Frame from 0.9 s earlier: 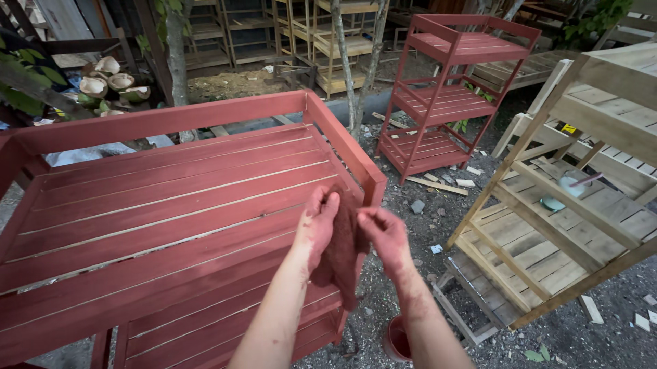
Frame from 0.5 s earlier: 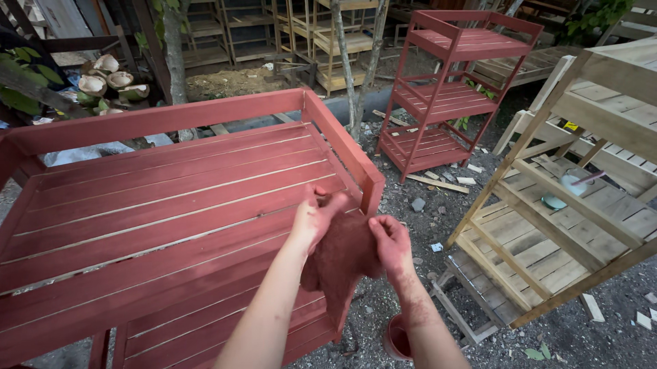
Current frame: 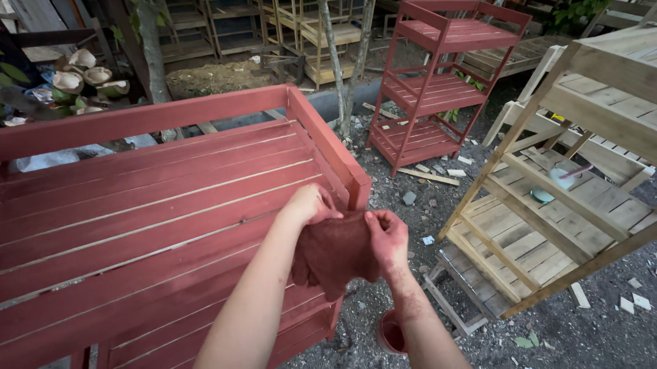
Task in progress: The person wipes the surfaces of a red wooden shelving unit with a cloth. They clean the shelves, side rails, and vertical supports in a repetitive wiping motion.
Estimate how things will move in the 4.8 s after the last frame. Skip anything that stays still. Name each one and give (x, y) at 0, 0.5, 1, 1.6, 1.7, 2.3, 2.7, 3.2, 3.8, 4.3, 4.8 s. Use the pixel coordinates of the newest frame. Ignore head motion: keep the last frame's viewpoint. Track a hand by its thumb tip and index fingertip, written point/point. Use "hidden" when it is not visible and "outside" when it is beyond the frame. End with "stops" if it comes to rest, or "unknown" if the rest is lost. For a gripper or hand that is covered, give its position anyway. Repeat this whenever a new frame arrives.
dark red cloth: (336, 252) (331, 253) (330, 258) (329, 249) (330, 250) (333, 253) (355, 285) (297, 251) (187, 231) (172, 240) (172, 240)
left hand: (338, 217)/(329, 210) (342, 215)/(334, 207) (339, 206)/(333, 199) (334, 202)/(329, 197) (334, 204)/(332, 198) (334, 202)/(332, 199) (361, 232)/(352, 230) (280, 176)/(273, 179) (154, 222)/(142, 204) (150, 217)/(102, 178) (141, 227)/(90, 194)
right hand: (369, 214)/(368, 216) (362, 228)/(357, 221) (345, 231)/(343, 213) (347, 230)/(342, 208) (349, 230)/(341, 209) (350, 232)/(341, 212) (368, 269)/(366, 247) (312, 241)/(302, 228) (203, 211)/(215, 178) (182, 214)/(182, 157) (204, 216)/(214, 162)

